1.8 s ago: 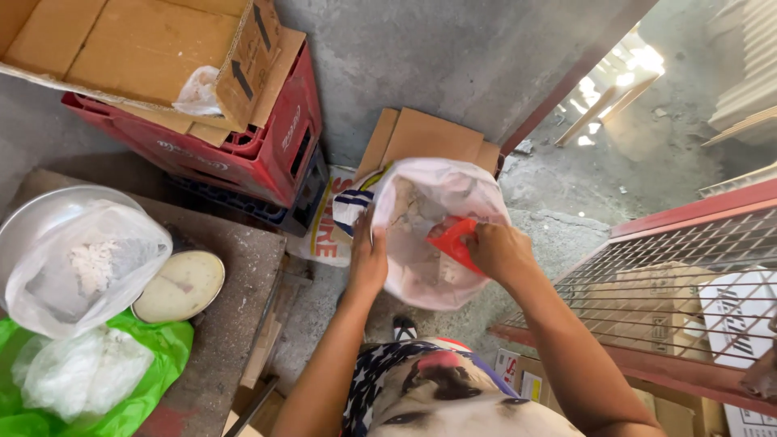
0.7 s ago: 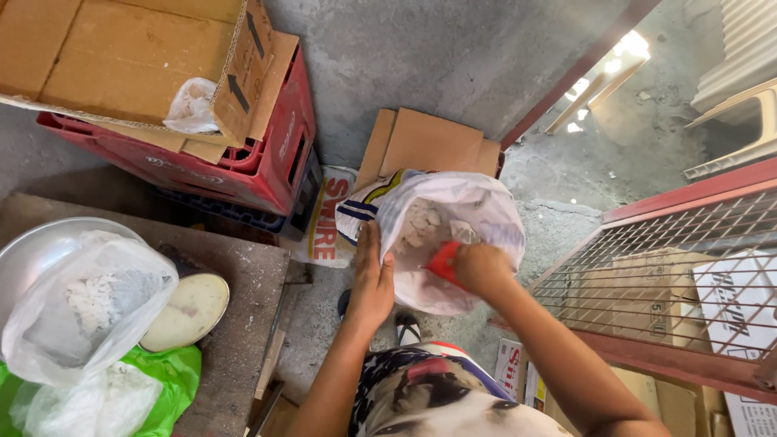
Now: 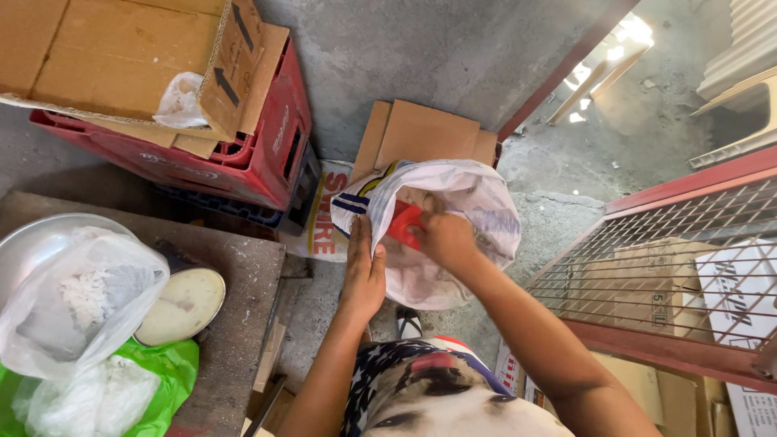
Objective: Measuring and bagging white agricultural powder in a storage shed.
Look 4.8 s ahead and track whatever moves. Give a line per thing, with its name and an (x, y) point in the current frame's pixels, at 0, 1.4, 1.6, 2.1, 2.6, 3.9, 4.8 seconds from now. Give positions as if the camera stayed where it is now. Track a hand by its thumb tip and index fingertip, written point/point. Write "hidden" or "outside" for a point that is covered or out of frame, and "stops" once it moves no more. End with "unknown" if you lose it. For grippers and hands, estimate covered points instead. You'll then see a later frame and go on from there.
red plastic scoop: (407, 225) (431, 243) (434, 255) (409, 239) (435, 255) (117, 316) (149, 329)
left hand: (381, 246)/(364, 218) (385, 249)/(363, 221) (388, 250)/(366, 222) (389, 249)/(364, 221) (385, 261)/(363, 230) (84, 337)/(37, 322) (74, 397)/(4, 382)
right hand: (413, 232)/(427, 231) (437, 248)/(451, 243) (439, 260)/(454, 254) (414, 244)/(428, 242) (450, 264)/(465, 262) (140, 320)/(168, 287) (184, 340)/(220, 323)

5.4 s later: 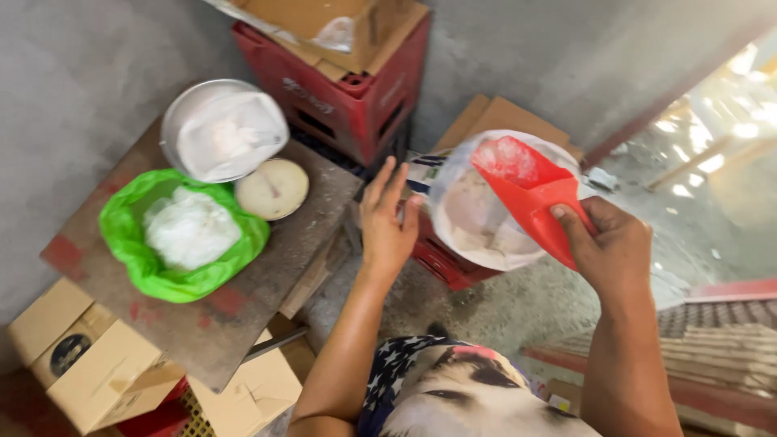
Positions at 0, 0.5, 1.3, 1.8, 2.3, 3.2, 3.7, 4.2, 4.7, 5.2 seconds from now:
red plastic scoop: (532, 193) (501, 222) (476, 211) (466, 216) (473, 199) (468, 208) (483, 225) (462, 207) (501, 217) (489, 225)
left hand: (416, 196)/(403, 165) (448, 215)/(425, 180) (438, 214)/(427, 179) (444, 218)/(434, 182) (443, 212)/(432, 179) (439, 214)/(429, 182) (442, 213)/(431, 181) (441, 214)/(428, 183) (448, 221)/(436, 186) (425, 225)/(410, 186)
right hand: (560, 209)/(571, 211) (515, 226)/(528, 233) (485, 214)/(496, 217) (472, 198)/(474, 206) (478, 205)/(489, 209) (470, 214)/(483, 217) (485, 229)/(502, 232) (463, 210)/(474, 214) (516, 232)/(531, 241) (520, 242)/(531, 235)

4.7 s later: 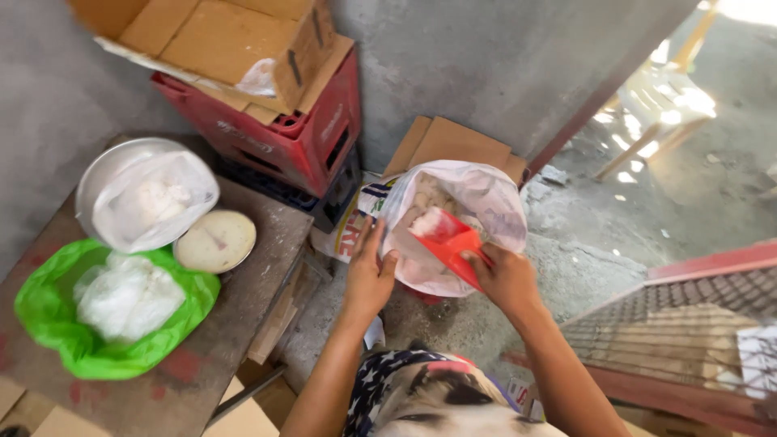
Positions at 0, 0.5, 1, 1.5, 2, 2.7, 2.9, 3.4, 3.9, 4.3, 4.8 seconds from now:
red plastic scoop: (450, 242) (432, 257) (220, 212) (156, 194) (221, 198) (477, 217) (450, 228) (410, 215) (420, 257) (421, 253) (424, 238)
left hand: (396, 253)/(380, 220) (365, 268)/(343, 232) (148, 259)/(99, 236) (141, 248)/(112, 226) (171, 240)/(123, 210) (380, 223)/(363, 195) (383, 225)/(372, 201) (387, 229)/(377, 205) (405, 240)/(396, 215) (392, 237)/(383, 213) (396, 239)/(385, 213)
right hand: (466, 256)/(483, 262) (463, 272)/(475, 263) (242, 225)/(271, 213) (167, 215)/(183, 203) (245, 205)/(269, 206) (508, 224)/(515, 229) (467, 231)/(477, 232) (412, 221)/(423, 224) (420, 240)/(426, 247) (436, 239)/(434, 250) (432, 241)/(444, 247)

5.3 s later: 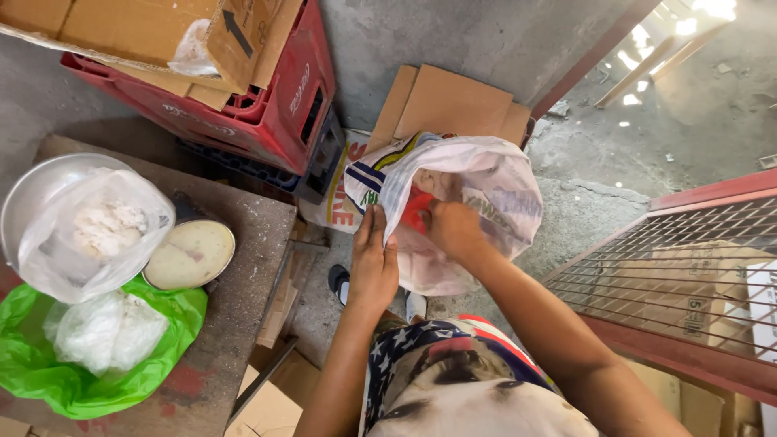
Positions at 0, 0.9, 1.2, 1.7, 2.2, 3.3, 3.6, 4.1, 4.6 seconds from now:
red plastic scoop: (419, 210) (428, 230) (412, 210) (455, 229) (400, 237) (86, 222) (257, 213) (503, 199) (444, 231)
left hand: (393, 238)/(377, 205) (394, 236)/(377, 205) (393, 238)/(374, 204) (400, 241)/(382, 207) (293, 264)/(261, 238) (175, 290)/(127, 270) (279, 282)/(245, 252) (376, 230)/(350, 203) (387, 215)/(364, 188)
right hand: (421, 214)/(434, 214) (435, 236)/(449, 235) (413, 218)/(425, 216) (479, 236)/(493, 234) (454, 238)/(456, 225) (118, 238)/(156, 224) (287, 207)/(300, 209) (552, 203)/(547, 208) (450, 235)/(467, 234)

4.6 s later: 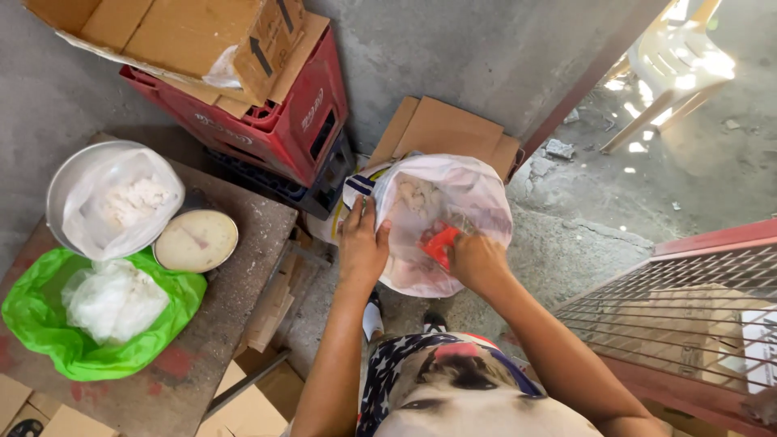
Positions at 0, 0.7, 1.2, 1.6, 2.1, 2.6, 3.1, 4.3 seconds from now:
red plastic scoop: (441, 245) (432, 207) (435, 227) (413, 216) (423, 214) (422, 238) (416, 228) (435, 237)
right hand: (446, 249)/(463, 249) (436, 214)/(450, 216) (443, 230)/(454, 232) (417, 218)/(426, 219) (429, 223)/(442, 220) (427, 244)/(441, 245) (422, 235)/(435, 232) (455, 248)/(466, 241)

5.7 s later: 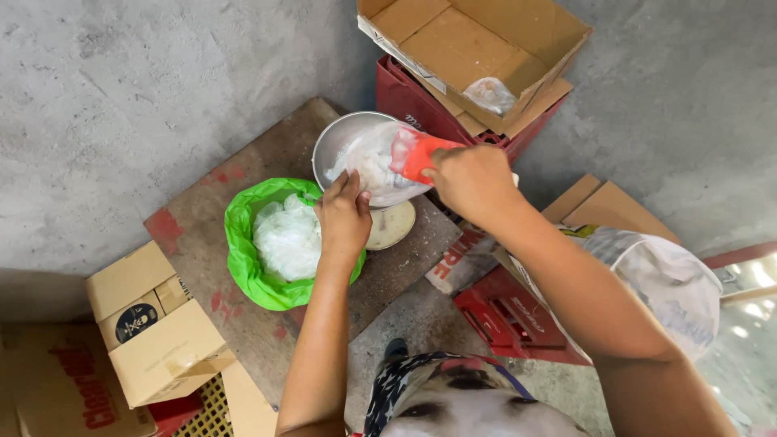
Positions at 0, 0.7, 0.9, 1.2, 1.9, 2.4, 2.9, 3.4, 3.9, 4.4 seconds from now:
red plastic scoop: (421, 157) (613, 231) (704, 276) (673, 310) (605, 275) (610, 288) (593, 283) (609, 285) (593, 298) (585, 282)
left hand: (365, 195)/(357, 173) (554, 254)/(553, 218) (591, 266)/(590, 234) (587, 273)/(576, 239) (576, 270)/(573, 241) stops
right hand: (434, 177)/(448, 176) (660, 253)/(657, 254) (760, 309)/(753, 311) (704, 328)/(716, 341) (608, 290)/(609, 292) (620, 295)/(628, 298) (599, 292)/(610, 296) (617, 290)/(630, 295) (603, 302)/(615, 307) (589, 289)/(601, 291)

